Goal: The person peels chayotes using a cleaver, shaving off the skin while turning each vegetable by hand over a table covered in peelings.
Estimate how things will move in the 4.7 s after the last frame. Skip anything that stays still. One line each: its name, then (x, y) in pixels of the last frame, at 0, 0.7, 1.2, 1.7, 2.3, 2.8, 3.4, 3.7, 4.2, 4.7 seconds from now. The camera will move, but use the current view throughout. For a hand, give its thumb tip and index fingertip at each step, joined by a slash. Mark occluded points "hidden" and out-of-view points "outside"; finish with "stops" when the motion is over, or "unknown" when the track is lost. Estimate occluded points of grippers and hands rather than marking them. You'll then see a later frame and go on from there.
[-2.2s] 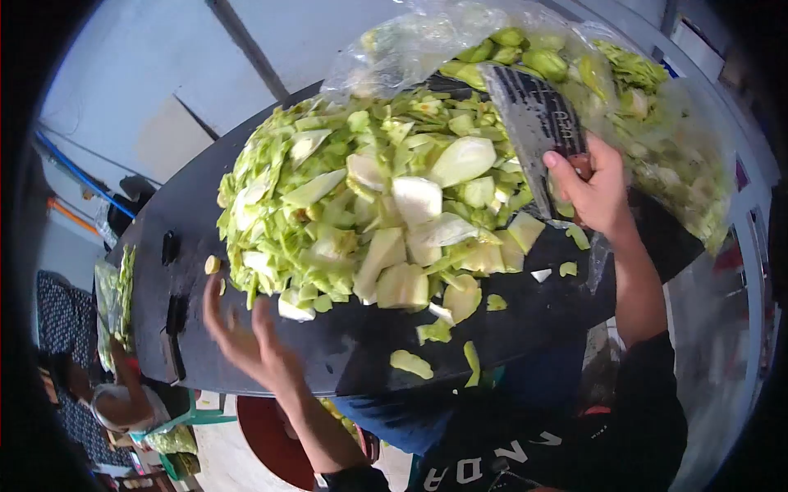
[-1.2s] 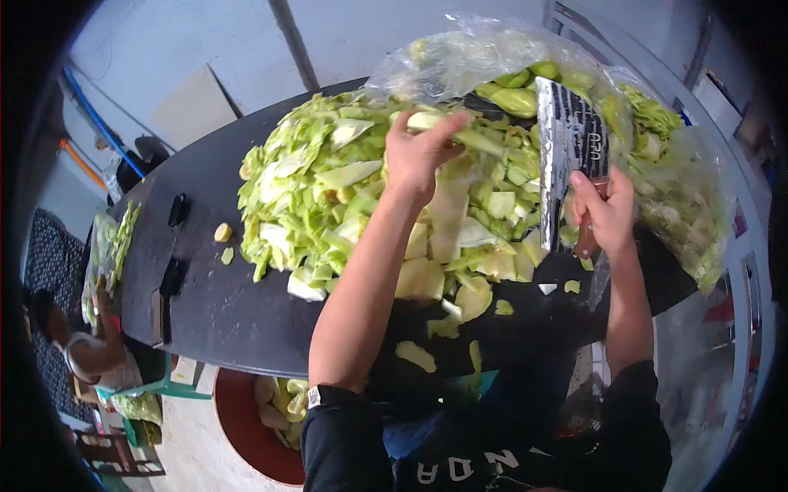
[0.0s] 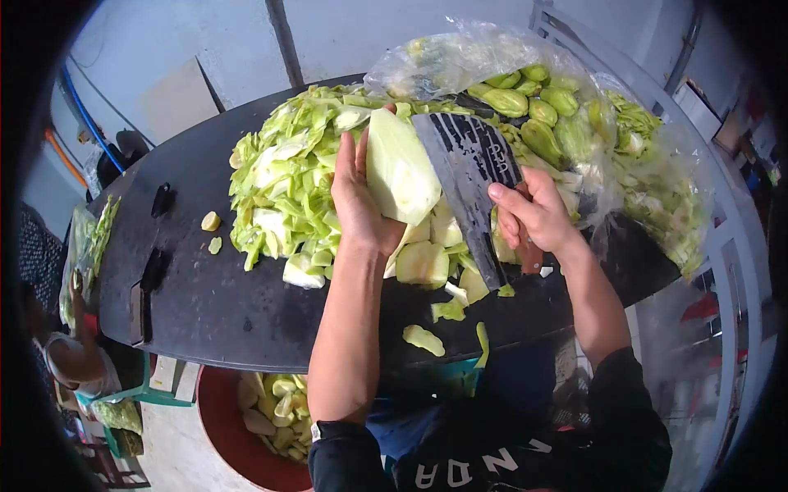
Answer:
cleaver with wooden handle: (474, 176) (480, 172) (482, 178) (477, 154) (461, 151) (405, 137) (448, 104) (373, 236) (371, 216) (357, 185)
pale peeled chayote half: (400, 169) (422, 175) (425, 177) (440, 185) (432, 182) (393, 178) (346, 175) (339, 178) (342, 173) (344, 174)
left hand: (343, 131)/(392, 108) (384, 138)/(417, 115) (390, 137)/(418, 116) (401, 145)/(432, 128) (393, 150)/(438, 144) (336, 145)/(383, 123) (287, 175)/(316, 140) (269, 186)/(299, 140) (274, 187)/(299, 139) (284, 171)/(322, 133)
right hand: (491, 186)/(500, 204) (490, 184)/(503, 203) (498, 190)/(511, 207) (492, 171)/(500, 195) (475, 159)/(487, 180) (426, 146)/(441, 153) (461, 158)/(476, 162) (426, 258)/(428, 246) (425, 244)/(426, 236) (399, 212)/(403, 203)

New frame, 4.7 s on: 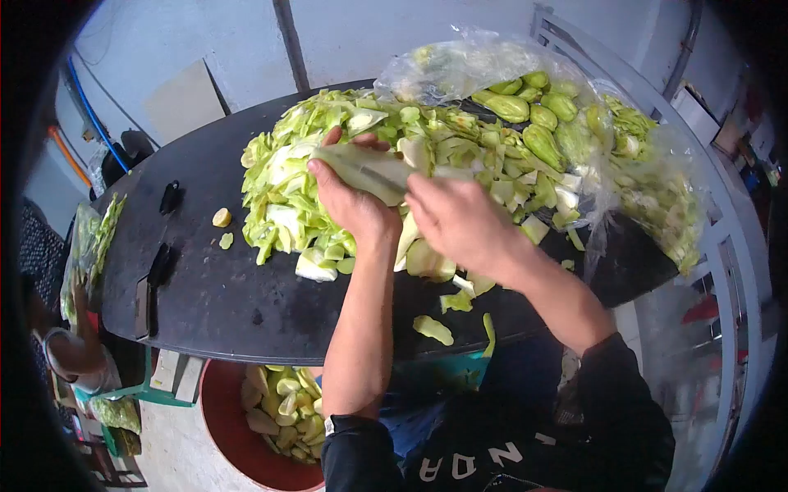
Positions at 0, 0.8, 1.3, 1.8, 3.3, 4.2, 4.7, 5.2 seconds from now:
cleaver with wooden handle: (376, 178) (466, 142) (405, 198) (433, 150) (591, 136) (605, 113) (642, 124) (638, 118)
pale peeled chayote half: (362, 170) (372, 174) (363, 164) (368, 174) (180, 348) hidden hidden hidden
left hand: (306, 164)/(341, 131) (324, 154)/(362, 127) (319, 171)/(349, 142) (324, 168)/(357, 137) (153, 339)/(149, 322) (521, 120)/(512, 109) (510, 109)/(529, 102) (511, 110)/(529, 98)
right hand: (414, 204)/(418, 196) (483, 164)/(487, 160) (458, 210)/(457, 205) (469, 167)/(468, 166) (581, 149)/(589, 147) (612, 141)/(617, 141) (641, 139)/(646, 145) (640, 140)/(648, 148)

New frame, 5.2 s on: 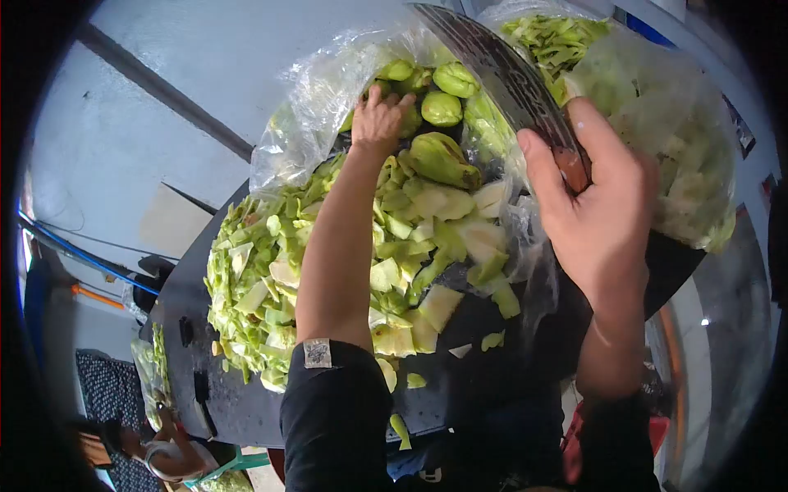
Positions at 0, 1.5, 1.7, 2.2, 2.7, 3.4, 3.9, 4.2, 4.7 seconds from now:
cleaver with wooden handle: (502, 80) (212, 363) (217, 376) (273, 287) (265, 393) (297, 282) (270, 346) (266, 378) (311, 232)
large whole green chayote: (392, 118) (250, 328) (245, 339) (215, 313) (251, 322) (260, 366) (271, 326) (272, 306) (274, 314)
left hand: (392, 125)/(409, 95) (237, 379)/(233, 333) (237, 391)/(229, 344) (187, 353)/(193, 316) (217, 362)/(239, 313) (210, 387)/(253, 345) (264, 349)/(248, 312) (290, 345)/(240, 319) (287, 349)/(244, 318)
right hand: (529, 134)/(559, 137) (264, 384)/(236, 383) (264, 395)/(232, 398) (289, 307)/(292, 298) (298, 379)/(275, 390) (333, 294)/(322, 291) (307, 348)/(297, 352) (303, 378)/(288, 377) (359, 250)/(350, 240)

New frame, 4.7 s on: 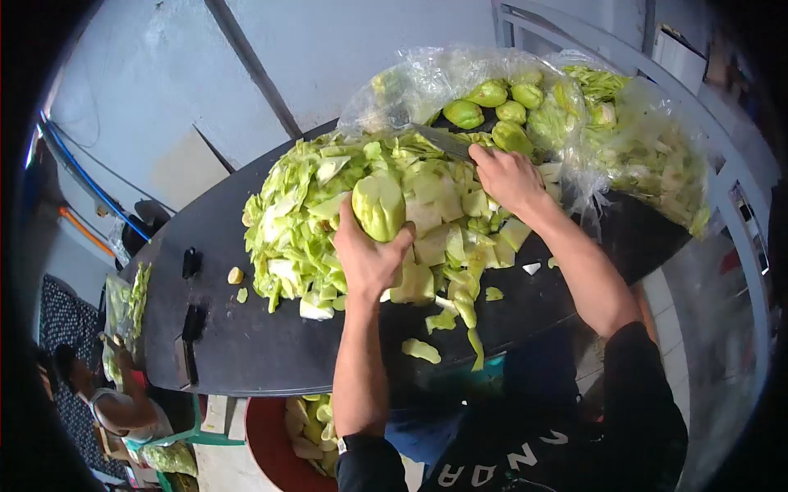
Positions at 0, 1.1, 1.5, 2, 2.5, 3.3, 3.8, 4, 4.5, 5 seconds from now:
cleaver with wooden handle: (446, 143) (377, 270) (399, 213) (397, 227) (402, 228) (411, 196) (407, 213) (402, 197) (432, 154) (387, 262)
large whole green chayote: (379, 207) (359, 218) (354, 228) (351, 216) (354, 217) (379, 224) (381, 225) (381, 226) (379, 220) (361, 216)
left hand: (403, 227)/(362, 193) (319, 210)/(351, 194) (323, 209)/(350, 188) (325, 209)/(356, 192) (323, 212)/(356, 192) (344, 209)/(381, 190) (350, 208)/(381, 196) (350, 208)/(381, 195) (347, 208)/(385, 189) (330, 215)/(358, 193)
right hand: (480, 164)/(477, 155) (422, 260)/(409, 260) (436, 216)/(432, 213) (434, 230)/(429, 226) (444, 225)/(441, 226) (454, 197)/(451, 197) (452, 208)/(451, 208) (444, 202)/(438, 197) (471, 175)/(469, 166) (428, 248)/(422, 246)

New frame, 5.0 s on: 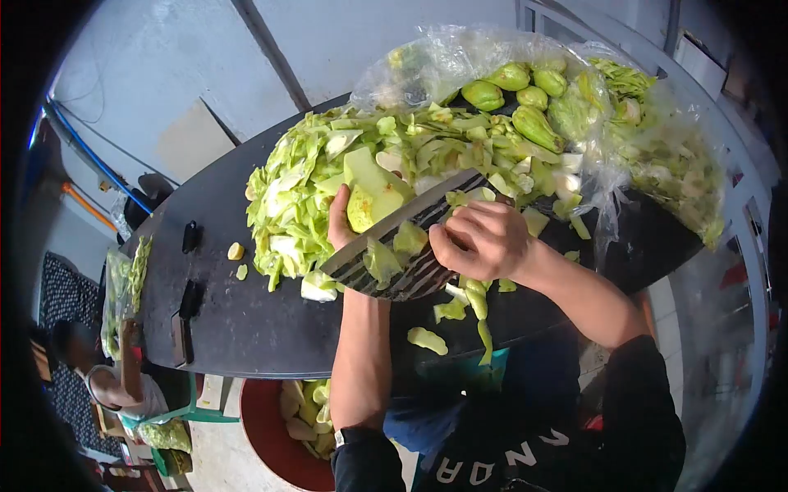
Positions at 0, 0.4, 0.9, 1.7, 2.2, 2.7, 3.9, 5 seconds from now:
cleaver with wooden handle: (400, 246) (404, 237) (402, 242) (426, 177) (432, 162) (410, 217) (452, 128) (426, 184)
large whole green chayote: (373, 194) (375, 188) (378, 190) (389, 207) (379, 199) (373, 188) (373, 200) (385, 208)
right hand: (445, 233)/(440, 231) (456, 229)/(462, 231) (452, 235)/(453, 233) (469, 192)/(463, 182) (482, 181)/(473, 162) (453, 219)/(456, 221) (489, 158)/(487, 144) (466, 193)/(468, 192)

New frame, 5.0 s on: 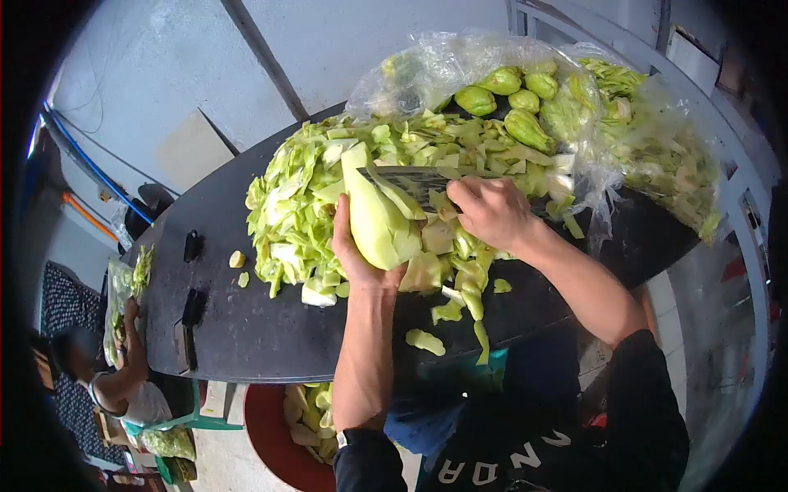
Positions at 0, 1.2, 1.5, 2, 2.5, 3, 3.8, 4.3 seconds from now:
cleaver with wooden handle: (419, 189) (401, 210) (399, 226) (402, 188) (416, 178) (404, 190) (402, 250) (395, 252)
large whole green chayote: (379, 214) (362, 220) (360, 208) (378, 221) (373, 216) (390, 223) (362, 215) (361, 217)
left hand: (339, 198)/(374, 176) (325, 204)/(354, 183) (327, 205)/(360, 182) (335, 203)/(375, 176) (333, 205)/(369, 179) (345, 201)/(385, 178) (315, 206)/(359, 186) (317, 209)/(368, 194)
right hand: (458, 197)/(460, 196) (442, 214)/(441, 209) (445, 223)/(447, 221) (450, 197)/(445, 196) (462, 198)/(458, 183) (451, 199)/(452, 197) (447, 239)/(435, 231) (441, 238)/(430, 237)

